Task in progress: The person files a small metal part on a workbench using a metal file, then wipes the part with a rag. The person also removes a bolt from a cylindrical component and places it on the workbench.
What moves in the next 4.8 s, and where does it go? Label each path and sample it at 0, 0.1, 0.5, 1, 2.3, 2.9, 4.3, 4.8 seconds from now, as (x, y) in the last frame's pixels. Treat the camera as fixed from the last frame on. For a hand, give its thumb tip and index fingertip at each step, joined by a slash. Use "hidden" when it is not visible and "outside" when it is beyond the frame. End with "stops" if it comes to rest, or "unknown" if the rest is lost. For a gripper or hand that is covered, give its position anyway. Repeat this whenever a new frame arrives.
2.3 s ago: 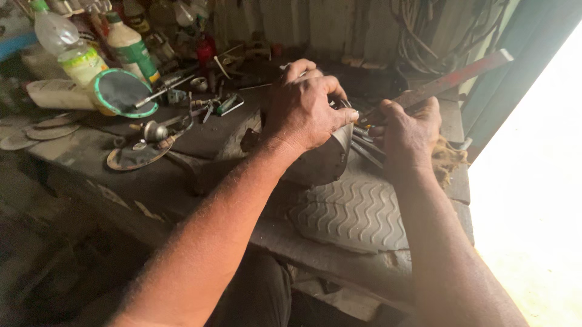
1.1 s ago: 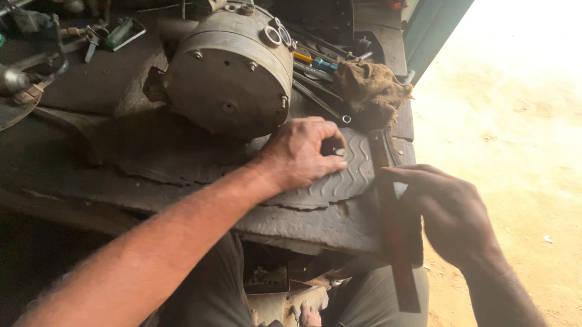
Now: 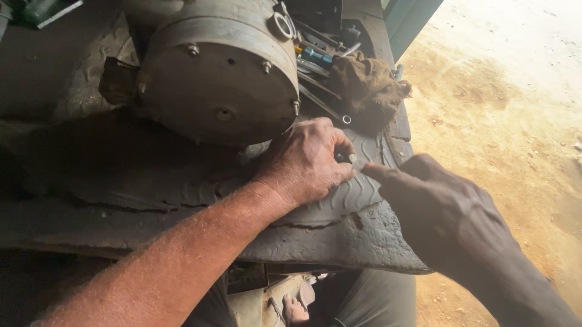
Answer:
long flat red metal file: (360, 167) (359, 161) (361, 165) (561, 281) (363, 167) (548, 280) (546, 320) (530, 315)
right hand: (409, 198)/(369, 170) (410, 193)/(373, 170) (414, 193)/(367, 167) (410, 191)/(360, 161) (392, 193)/(366, 166) (412, 201)/(370, 166) (401, 206)/(388, 181) (398, 191)/(373, 167)

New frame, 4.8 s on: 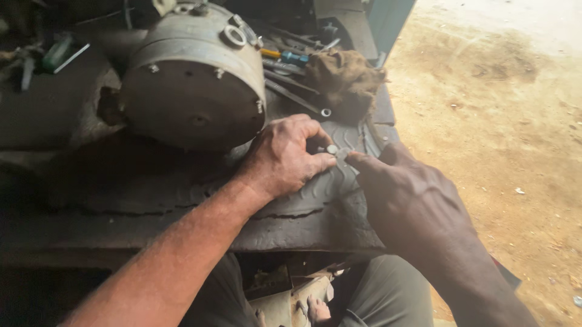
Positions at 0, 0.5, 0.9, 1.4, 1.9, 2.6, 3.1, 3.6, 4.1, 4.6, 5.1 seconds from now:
long flat red metal file: (507, 275) (498, 259) (498, 259) (489, 262) (489, 269) (481, 254) (473, 250) (478, 268) (483, 270) (469, 254) (473, 269)
right hand: (372, 172)/(349, 154) (367, 165)/(348, 153) (373, 176)/(346, 154) (361, 179)/(344, 155) (364, 183)/(352, 156) (372, 163)/(345, 143) (373, 179)/(346, 148) (364, 182)/(339, 149) (364, 174)/(357, 153) (362, 177)/(345, 151) (356, 178)/(340, 147)

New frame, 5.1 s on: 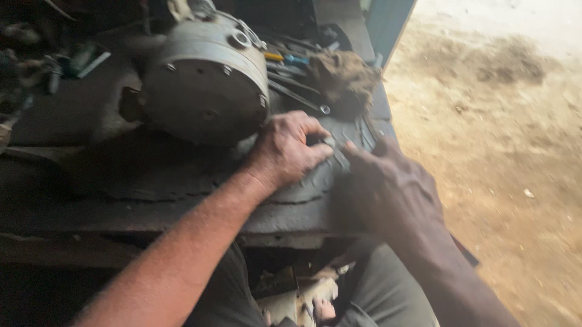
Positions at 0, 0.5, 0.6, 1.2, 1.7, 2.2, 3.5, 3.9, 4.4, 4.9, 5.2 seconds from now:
long flat red metal file: (467, 254) (464, 254) (460, 242) (453, 245) (446, 234) (442, 238) (442, 237) (470, 244) (482, 230) (473, 219) (475, 221)
right hand: (353, 172)/(338, 143) (352, 166)/(338, 137) (355, 169)/(341, 146) (351, 162)/(350, 131) (350, 158)/(340, 129) (344, 157)/(338, 135) (343, 149)/(341, 134) (349, 163)/(342, 147) (351, 151)/(347, 155) (354, 158)/(346, 156) (349, 156)/(343, 153)

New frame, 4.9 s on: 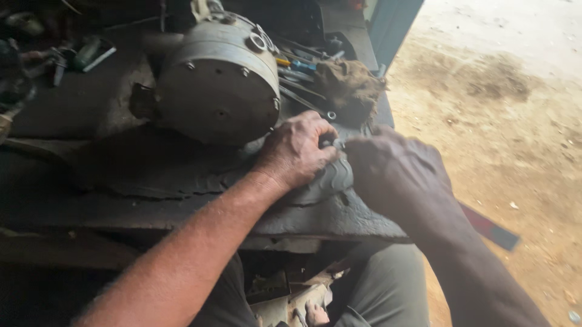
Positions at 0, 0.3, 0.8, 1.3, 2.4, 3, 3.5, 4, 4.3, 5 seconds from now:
long flat red metal file: (486, 227) (488, 228) (485, 235) (486, 240) (484, 244) (484, 256) (473, 248) (468, 247) (467, 238) (463, 235)
right hand: (369, 163)/(360, 161) (364, 161)/(357, 158) (365, 168)/(355, 157) (360, 176)/(352, 158) (362, 174)/(356, 163) (368, 169)/(369, 160) (369, 162)/(363, 146) (363, 154)/(355, 141) stops

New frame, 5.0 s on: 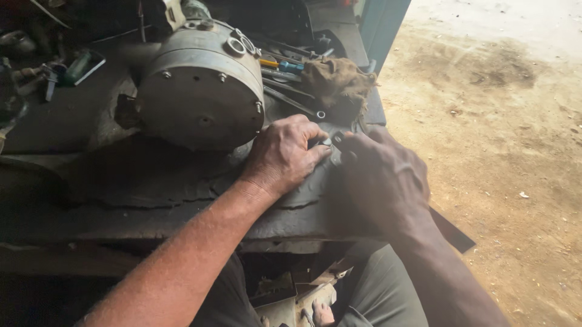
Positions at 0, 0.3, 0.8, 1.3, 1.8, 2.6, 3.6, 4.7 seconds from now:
left hand: (332, 148)/(325, 135) (330, 149)/(324, 137) (329, 150)/(322, 138) (324, 148)/(327, 135) (327, 149)/(324, 136) (327, 149)/(322, 138) (320, 151)/(325, 127) (327, 150)/(321, 138)
right hand: (348, 152)/(342, 139) (350, 154)/(344, 149) (350, 158)/(343, 148) (351, 157)/(347, 143) (349, 157)/(342, 150) (347, 156)/(341, 146) (348, 152)/(343, 141) (348, 157)/(340, 151)

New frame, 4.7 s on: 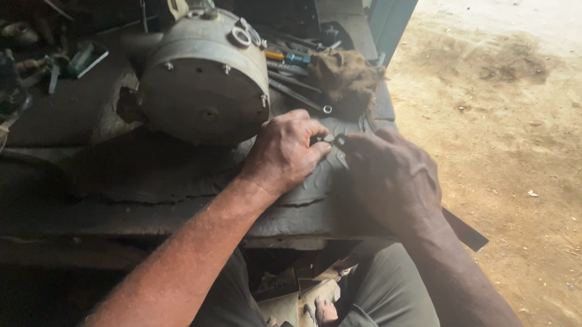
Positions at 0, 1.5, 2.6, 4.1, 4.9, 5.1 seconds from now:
long flat red metal file: (465, 231) (464, 230) (462, 230) (462, 233) (462, 230) (397, 110)
right hand: (354, 154)/(346, 147) (354, 152)/(347, 137) (353, 152)/(345, 138) (352, 151)/(344, 138) (355, 147)/(349, 139) (389, 112)/(393, 98)

